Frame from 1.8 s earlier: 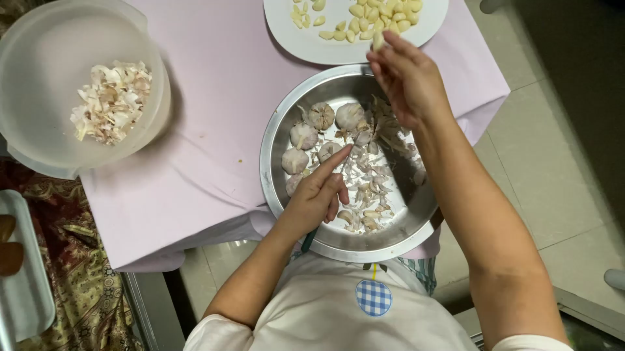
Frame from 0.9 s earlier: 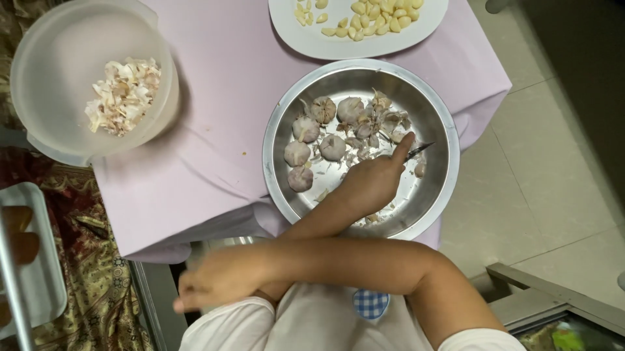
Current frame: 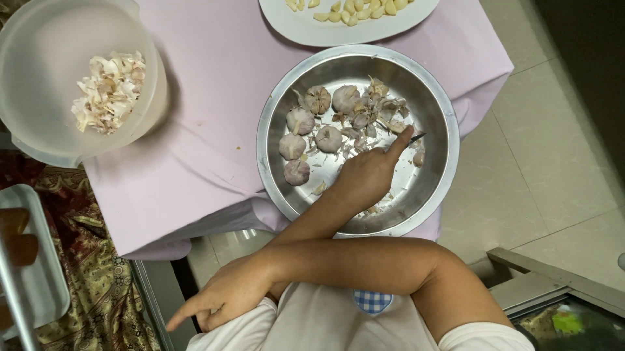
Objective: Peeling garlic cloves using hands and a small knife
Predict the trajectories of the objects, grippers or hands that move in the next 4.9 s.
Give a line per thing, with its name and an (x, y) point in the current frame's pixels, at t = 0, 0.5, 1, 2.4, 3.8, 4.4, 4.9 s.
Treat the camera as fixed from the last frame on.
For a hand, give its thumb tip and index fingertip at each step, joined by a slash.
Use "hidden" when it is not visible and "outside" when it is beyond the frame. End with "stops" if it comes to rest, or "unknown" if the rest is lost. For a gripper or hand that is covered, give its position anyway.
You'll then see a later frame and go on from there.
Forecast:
small knife with dark green handle: (408, 142) (341, 146) (318, 157) (321, 152) (341, 148) (342, 144) (359, 150)
small slender garlic clove: hidden hidden hidden hidden (372, 155) (373, 152) (390, 144)
left hand: (378, 171)/(410, 129) (339, 150)/(354, 122) (321, 154)/(325, 120) (322, 156)/(323, 123) (366, 150)/(367, 128) (365, 147)/(362, 123) (361, 154)/(369, 124)
right hand: (208, 326)/(169, 331) (311, 238)/(296, 244) (367, 176)/(363, 167) (363, 200)/(362, 191) (376, 158)/(386, 147) (365, 151)/(364, 140) (397, 141)/(389, 132)

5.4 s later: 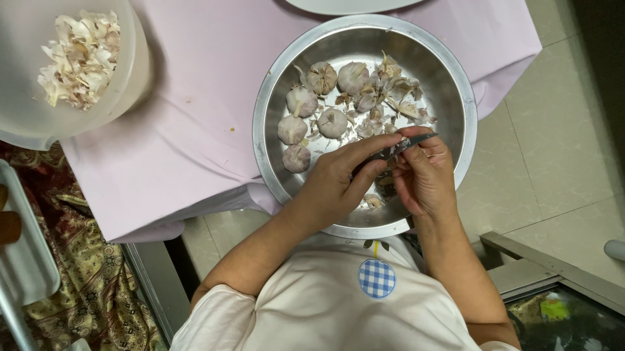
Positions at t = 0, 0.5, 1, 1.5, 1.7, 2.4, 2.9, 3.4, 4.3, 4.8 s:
small knife with dark green handle: (377, 157) (377, 157) (382, 158) (382, 150) (384, 150) (364, 179) (382, 160) (379, 160) (379, 164) (379, 165)
left hand: (383, 160)/(398, 133) (379, 162)/(394, 138) (383, 161)/(398, 138) (381, 158)/(394, 139) (385, 153)/(398, 132) (374, 156)/(390, 140) (381, 168)/(395, 141) (377, 163)/(398, 140) (378, 166)/(402, 141) (377, 172)/(395, 144)
right hand: (405, 143)/(406, 133) (403, 144)/(404, 135) (401, 139)/(402, 133) (400, 136)/(407, 123) (393, 143)/(405, 134) (404, 143)/(407, 135) (403, 143)/(407, 130) stops

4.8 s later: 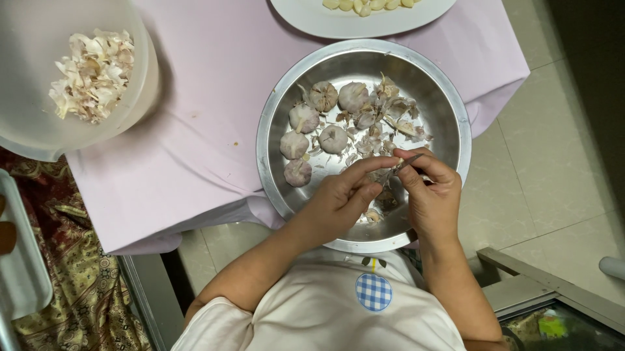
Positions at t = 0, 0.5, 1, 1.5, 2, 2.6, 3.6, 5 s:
small knife with dark green handle: (379, 180) (380, 180) (381, 182) (383, 182) (380, 180) (377, 179) (365, 195) (385, 184)
left hand: (377, 187)/(393, 161) (373, 184)/(392, 162) (377, 189)/(393, 164) (376, 189)/(394, 164) (372, 183)/(394, 163) (371, 182)/(391, 160) (371, 182)/(390, 157) (383, 187)/(407, 164)

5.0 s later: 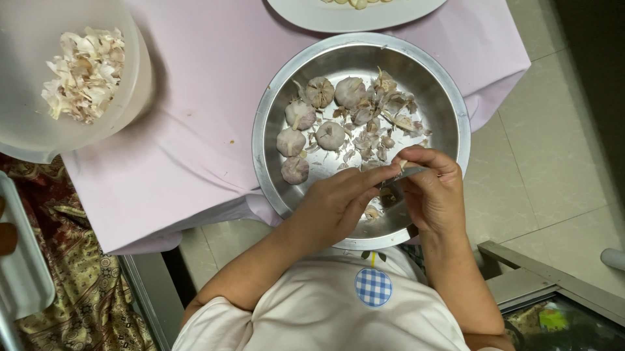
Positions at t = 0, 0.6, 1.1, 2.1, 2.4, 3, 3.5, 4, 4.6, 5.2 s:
small knife with dark green handle: (381, 182) (376, 181) (378, 186) (367, 178) (369, 181) (371, 187) (372, 186) (363, 171) (352, 179) (362, 185)
small slender garlic clove: (401, 163) (399, 164) (400, 169) (403, 165) (405, 165) (403, 165) (402, 163) outside hidden hidden
thin curved garlic clove: hidden hidden hidden hidden hidden hidden hidden hidden (398, 141) (389, 158)
left hand: (379, 185)/(403, 162) (369, 189)/(389, 167) (367, 189)/(389, 166) (361, 185)/(377, 160) (365, 189)/(384, 162) (370, 194)/(390, 164) (371, 190)/(393, 161) (352, 189)/(370, 161) (353, 188)/(371, 163) (365, 191)/(380, 159)
right hand: (403, 165)/(404, 156) (394, 177)/(402, 157) (395, 173)/(403, 159) (401, 171)/(406, 157) (401, 171)/(408, 160) (408, 172)/(406, 155) (405, 168)/(404, 155) outside (400, 145)/(397, 122) (394, 158)/(391, 145)

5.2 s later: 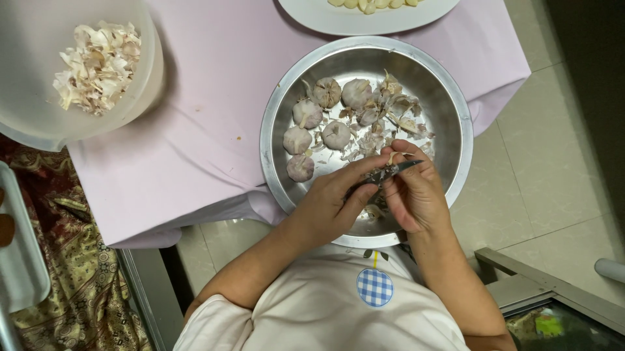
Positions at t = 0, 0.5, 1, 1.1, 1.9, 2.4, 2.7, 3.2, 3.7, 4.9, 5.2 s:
small knife with dark green handle: (371, 178) (370, 175) (374, 171) (375, 171) (373, 190) (376, 195) (356, 182) (374, 175) (378, 173) (367, 187) (361, 185)
thin curved garlic clove: (394, 157) (392, 159) (394, 158) (394, 158) (401, 162) (404, 159) (410, 153) (404, 155) stops
left hand: (374, 184)/(389, 153) (372, 179)/(387, 153) (379, 177)/(392, 152) (380, 176)/(392, 153) (377, 178)/(392, 162) (377, 187)/(395, 171) (357, 172)/(370, 152) (380, 186)/(386, 151) (381, 178)/(397, 151) (368, 182)/(385, 162) (362, 177)/(378, 155)
right hand: (399, 157)/(396, 145) (397, 162)/(396, 148) (399, 159)/(402, 148) (399, 158)/(403, 148) (407, 151)/(411, 148) (408, 162)/(410, 154) (414, 159)/(415, 147) (408, 163)/(410, 142) (407, 164)/(406, 145) (403, 169)/(405, 144) (407, 166)/(412, 145)

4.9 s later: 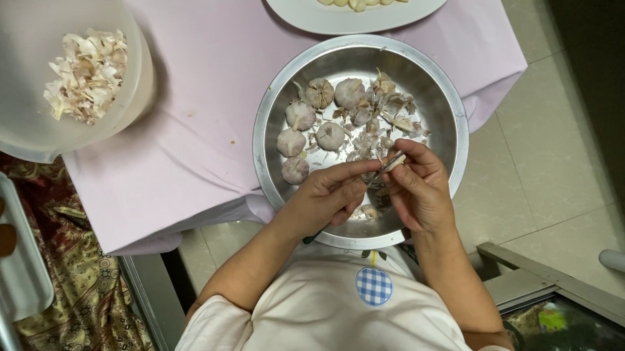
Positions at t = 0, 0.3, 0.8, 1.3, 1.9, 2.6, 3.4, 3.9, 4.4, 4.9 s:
small knife with dark green handle: (359, 189) (352, 187) (350, 173) (372, 181) (379, 172) (369, 177) (369, 182) (375, 180) (370, 181) (360, 194)
left hand: (360, 184)/(376, 163) (353, 179)/(369, 157) (354, 173)/(368, 152) (374, 185)/(393, 156) (368, 183)/(391, 156) (369, 186)/(386, 150) (366, 187)/(388, 155) (365, 185)/(391, 158) (356, 187)/(381, 162) (359, 186)/(384, 164)
right hand: (396, 169)/(398, 144) (400, 166)/(405, 144) (397, 163)/(411, 133) (392, 167)/(433, 134) (392, 165)/(437, 136) (398, 166)/(444, 130) (402, 166)/(411, 154) (402, 166)/(406, 156) (399, 163)/(410, 155) (402, 164)/(400, 156)

